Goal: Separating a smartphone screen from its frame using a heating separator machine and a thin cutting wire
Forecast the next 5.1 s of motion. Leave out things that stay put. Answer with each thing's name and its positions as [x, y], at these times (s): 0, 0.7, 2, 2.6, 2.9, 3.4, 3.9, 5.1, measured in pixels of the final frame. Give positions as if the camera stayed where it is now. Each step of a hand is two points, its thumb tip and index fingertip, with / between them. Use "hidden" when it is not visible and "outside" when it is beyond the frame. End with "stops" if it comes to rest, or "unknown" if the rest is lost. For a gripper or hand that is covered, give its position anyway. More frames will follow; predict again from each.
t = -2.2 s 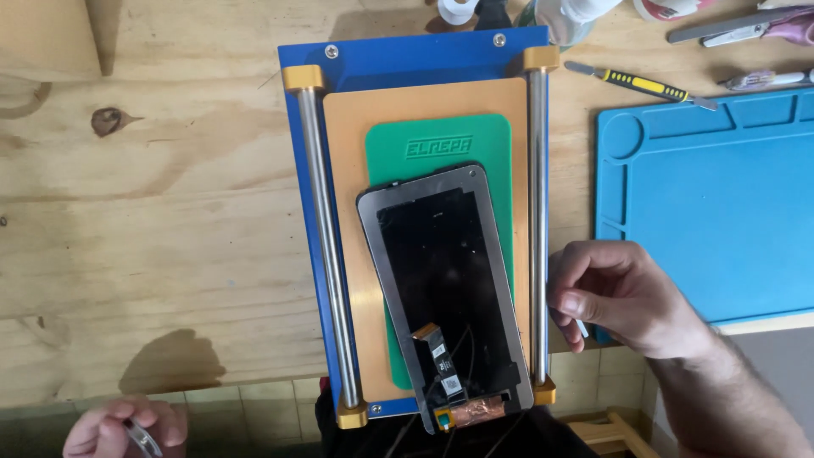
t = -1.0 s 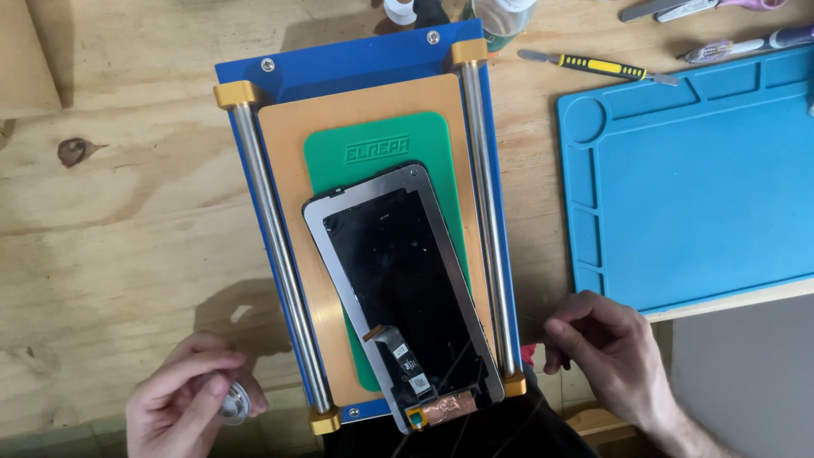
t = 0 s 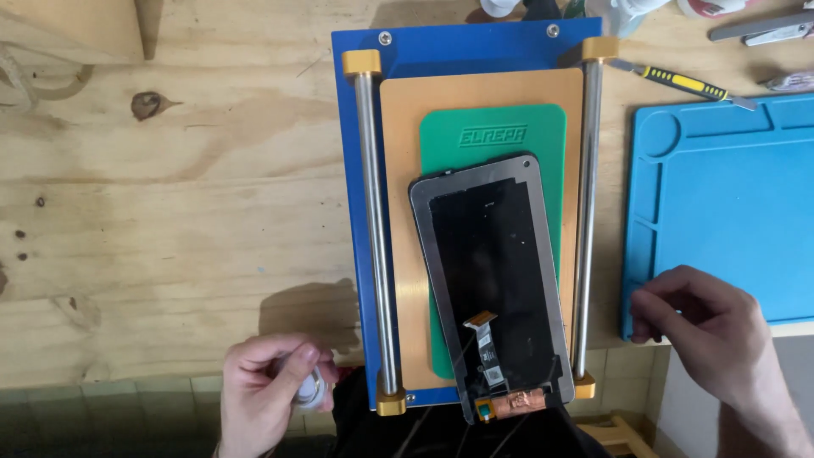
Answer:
small round spool of cutting wire: [305, 385] [316, 411] [299, 409] [298, 369] [289, 364] [311, 379] [307, 407] [281, 428]
small metal wire handle: hidden [632, 297] [602, 336] hidden hidden hidden hidden [602, 306]
left hand: [313, 347]/[327, 360] [329, 372]/[341, 385] [319, 378]/[327, 392] [306, 345]/[321, 357] [310, 353]/[317, 370] [329, 341]/[333, 361] [327, 369]/[333, 389] [305, 395]/[307, 413]
right hand: [641, 297]/[642, 310] [612, 268]/[615, 274] [595, 312]/[598, 322] [606, 327]/[617, 349] [622, 326]/[630, 348] [648, 290]/[657, 306] [613, 247]/[623, 263] [594, 289]/[596, 295]

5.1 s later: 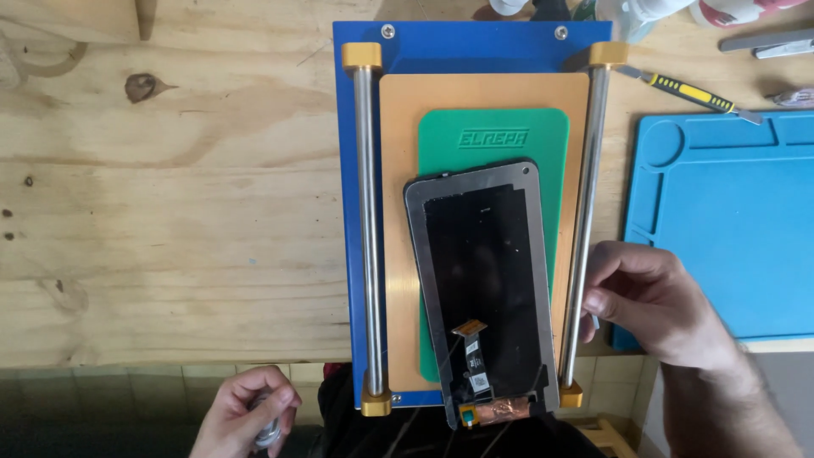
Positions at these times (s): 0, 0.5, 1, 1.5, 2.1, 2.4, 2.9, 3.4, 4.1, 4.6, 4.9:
small round spool of cutting wire: [266, 422] [253, 411] [259, 371] [281, 362] [298, 395] [304, 412] [293, 419] [273, 430] [238, 421] [245, 390] [256, 367]
small metal wire handle: [594, 318] [592, 359] [600, 396] [621, 401] [622, 358] [623, 333] [624, 286] [620, 316] [593, 337] hidden hidden
left hand: [291, 390]/[293, 409] [277, 378]/[280, 395] [273, 343]/[282, 360] [296, 329]/[305, 346] [316, 355]/[317, 378] [324, 373]/[329, 393] [311, 381]/[316, 399] [294, 394]/[298, 412] [261, 384]/[267, 399] [263, 351]/[271, 367] [270, 327]/[281, 341]
right hand: [587, 301]/[589, 307] [581, 331]/[584, 343] [585, 359]/[586, 376] [606, 361]/[604, 379] [637, 287]/[638, 300] [624, 261]/[626, 273] [607, 260]/[609, 260] [607, 301]/[602, 297] [592, 319]/[588, 322] [580, 344]/[577, 345] [583, 359]/[579, 369]

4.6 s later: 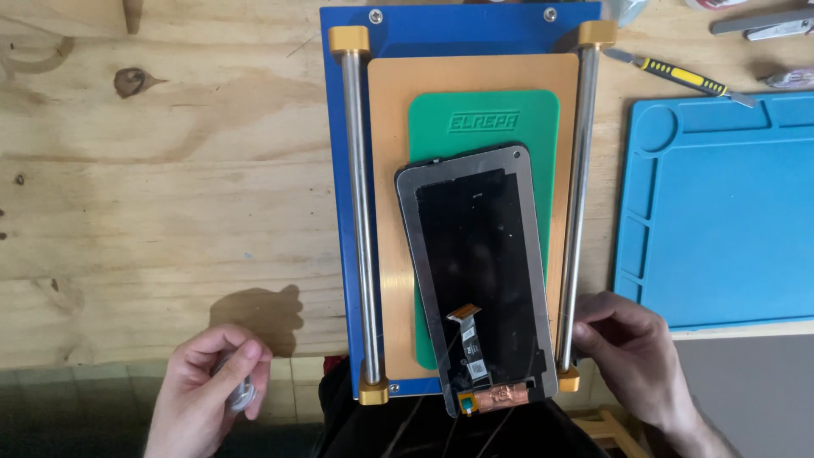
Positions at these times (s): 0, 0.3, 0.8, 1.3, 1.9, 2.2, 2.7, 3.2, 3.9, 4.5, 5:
small round spool of cutting wire: [238, 384] [248, 360] [265, 354] [282, 372] [284, 397] [277, 413] [265, 412] [252, 410] [228, 403] [254, 367] [281, 358]
small metal wire handle: hidden hidden hidden hidden hidden hidden hidden [605, 334] [595, 364] [597, 390] hidden
left hand: [256, 345]/[264, 362] [261, 320]/[272, 335] [286, 319]/[291, 334] [307, 340]/[304, 359] [306, 361]/[303, 385] [303, 378]/[301, 399] [295, 380]/[290, 404] [275, 375]/[281, 390] [249, 379]/[256, 394] [274, 337]/[280, 355] [310, 328]/[306, 347]
right hand: [573, 331]/[571, 331] [577, 346]/[573, 356] [584, 353]/[581, 366] [625, 294]/[625, 303] [605, 252]/[610, 255] [595, 268]/[599, 266] [591, 305]/[591, 304] [591, 313]/[593, 323] [588, 342]/[588, 351] [588, 362]/[587, 371] [618, 354]/[616, 364]

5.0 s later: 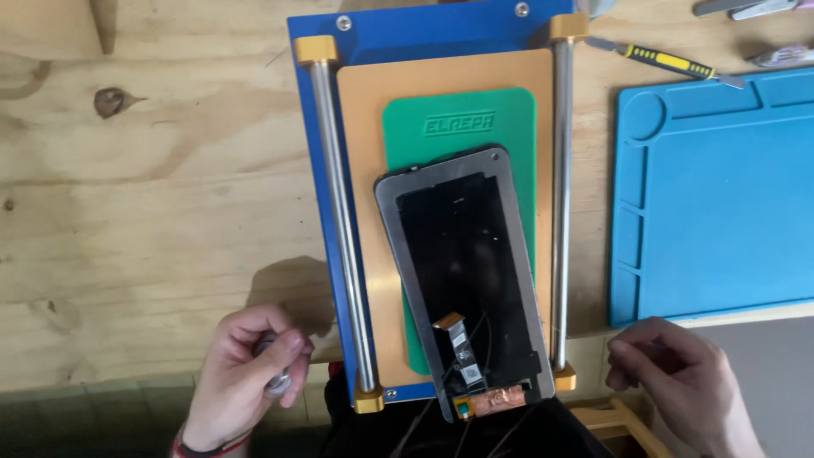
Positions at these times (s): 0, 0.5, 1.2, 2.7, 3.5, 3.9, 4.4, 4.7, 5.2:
small round spool of cutting wire: [272, 366] [291, 399] [299, 418] [121, 386] [209, 364] [221, 418] [275, 322] [289, 333] [293, 374]
small metal wire handle: hidden hidden hidden [588, 343] hidden hidden [577, 384] [576, 384] [610, 381]
left hand: [300, 335]/[297, 355] [319, 359]/[308, 386] [319, 384]/[320, 404] [117, 369]/[118, 357] [220, 348]/[190, 337] [249, 422]/[235, 370] [270, 319]/[245, 299] [276, 330]/[273, 326] [303, 347]/[302, 347]
right hand: [617, 344]/[616, 354] [650, 277]/[647, 285] [634, 253]/[635, 256] [582, 324]/[578, 335] [569, 345]/[569, 351] [578, 346]/[573, 354] [577, 360]/[573, 368] [576, 361]/[572, 369] [603, 349]/[600, 362]

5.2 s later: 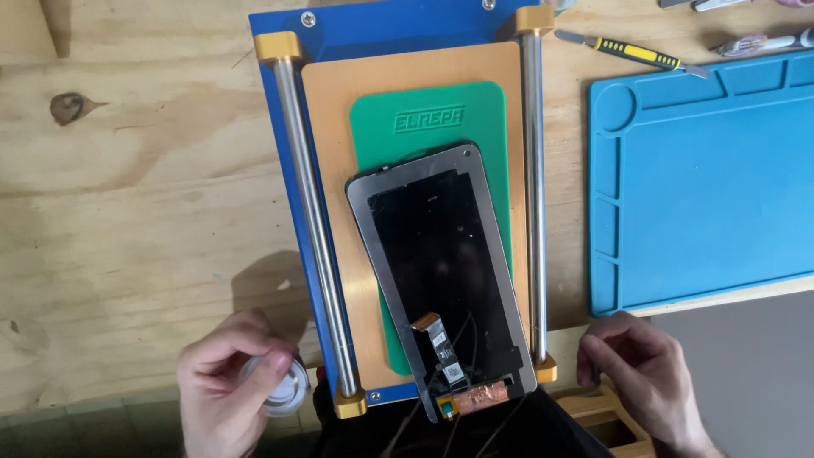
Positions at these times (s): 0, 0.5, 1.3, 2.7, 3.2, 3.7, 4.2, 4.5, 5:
small round spool of cutting wire: [276, 384] [303, 418] [307, 427] [227, 436] [215, 400] [241, 372] [264, 374] [275, 388] [270, 417]
small metal wire handle: [595, 373] [617, 331] hidden [579, 338] [563, 351] hidden hidden hidden hidden
left hand: [286, 356]/[284, 356] [314, 371]/[315, 386] [320, 388]/[324, 393] [233, 405]/[244, 406] [212, 377]/[224, 374] [246, 344]/[254, 351] [280, 342]/[278, 351] [299, 357]/[289, 374] [294, 383]/[288, 399]
right hand: [588, 342]/[586, 354] [609, 294]/[608, 307] [591, 269]/[594, 275] [567, 311]/[570, 318] [560, 331]/[561, 336] [553, 355]/[549, 362] [588, 339]/[581, 341] [593, 311]/[588, 318] [582, 287]/[579, 294]

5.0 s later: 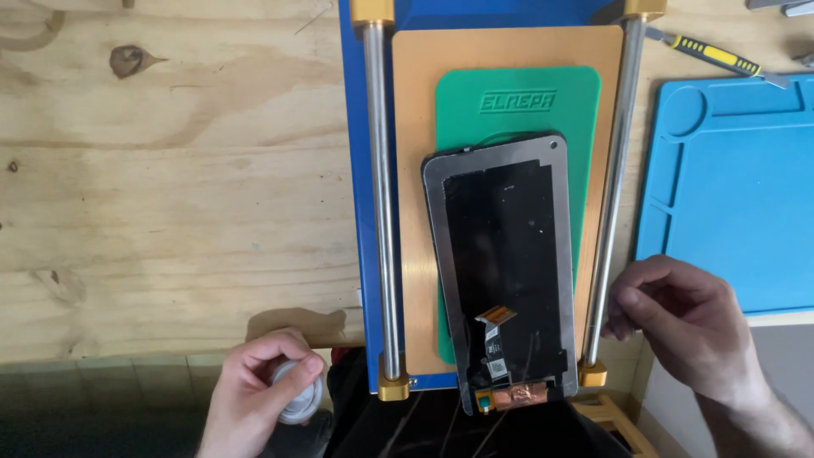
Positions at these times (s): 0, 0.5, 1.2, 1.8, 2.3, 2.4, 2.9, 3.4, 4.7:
small round spool of cutting wire: [295, 391] [280, 412] [261, 406] [228, 385] [259, 349] [266, 345] [292, 333] [307, 367] [259, 404]
small metal wire handle: hidden hidden hidden [611, 358] [590, 382] [586, 387] [587, 396] [620, 357] hidden
left hand: [320, 360]/[313, 375] [302, 383]/[297, 394] [274, 380]/[275, 391] [222, 357]/[235, 370] [257, 317]/[266, 333] [266, 312]/[277, 323] [301, 305]/[307, 315] [328, 339]/[321, 358] [274, 374]/[275, 391]
right hand: [624, 295]/[619, 302] [614, 299]/[609, 299] [623, 319]/[616, 323] [606, 335]/[600, 342] [589, 361]/[584, 364] [588, 361]/[577, 365] [587, 368]/[578, 375] [626, 324]/[617, 329] [618, 316]/[610, 327]

